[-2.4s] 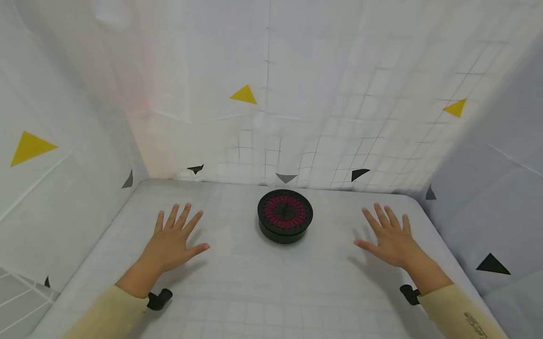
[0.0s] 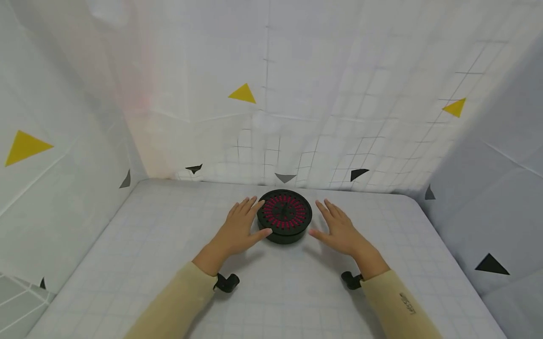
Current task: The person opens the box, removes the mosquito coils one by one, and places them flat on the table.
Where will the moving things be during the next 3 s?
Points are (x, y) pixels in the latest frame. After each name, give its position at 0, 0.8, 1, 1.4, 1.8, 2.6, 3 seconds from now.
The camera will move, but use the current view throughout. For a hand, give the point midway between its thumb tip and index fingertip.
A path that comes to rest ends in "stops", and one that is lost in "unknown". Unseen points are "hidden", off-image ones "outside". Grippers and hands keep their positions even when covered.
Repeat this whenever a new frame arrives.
left hand: (272, 215) (284, 207) (287, 206) stops

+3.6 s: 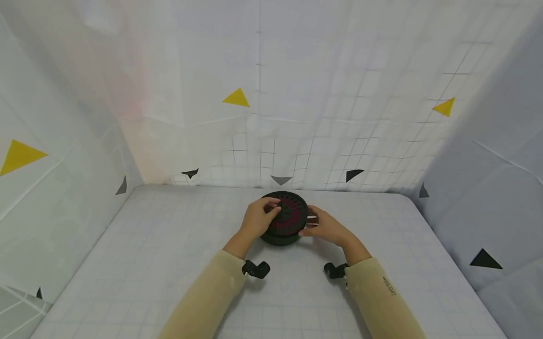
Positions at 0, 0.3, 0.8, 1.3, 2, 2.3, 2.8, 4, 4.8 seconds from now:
black slotted round lid: (283, 213) (282, 212) (276, 209) (264, 205) (241, 206) (230, 206) (210, 208) (165, 214) (152, 211)
left hand: (286, 205) (285, 205) (277, 202) (264, 200) (241, 201) (230, 202) (210, 203) (165, 210) (151, 205)

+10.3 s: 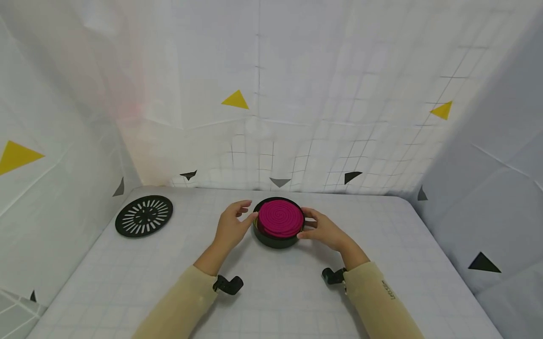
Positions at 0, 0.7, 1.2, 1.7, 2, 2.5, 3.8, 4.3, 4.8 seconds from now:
left hand: (260, 208) (271, 206) (275, 206) stops

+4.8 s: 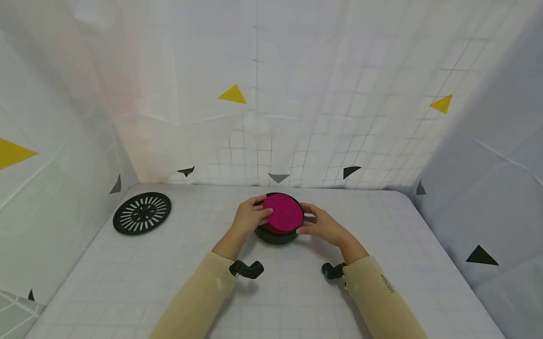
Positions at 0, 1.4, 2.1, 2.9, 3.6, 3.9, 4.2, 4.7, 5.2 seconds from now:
magenta mosquito coil: (283, 213) (246, 202) (218, 202) (199, 204) (193, 206) (194, 207) stops
left hand: (276, 203) (236, 198) (207, 201) (189, 206) (184, 207) (185, 209) (185, 211) stops

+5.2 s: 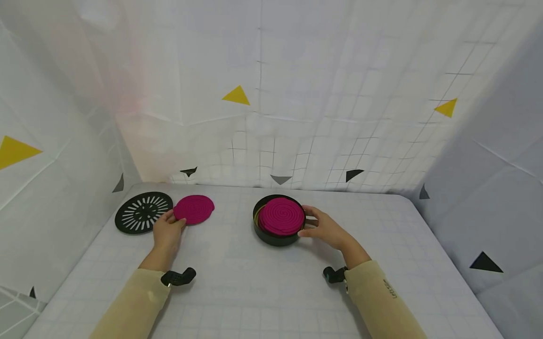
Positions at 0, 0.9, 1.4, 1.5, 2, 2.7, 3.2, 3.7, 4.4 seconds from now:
left hand: (184, 215) (182, 220) (180, 223) (180, 222) (186, 221) (213, 217) (235, 213) (252, 210) (267, 203)

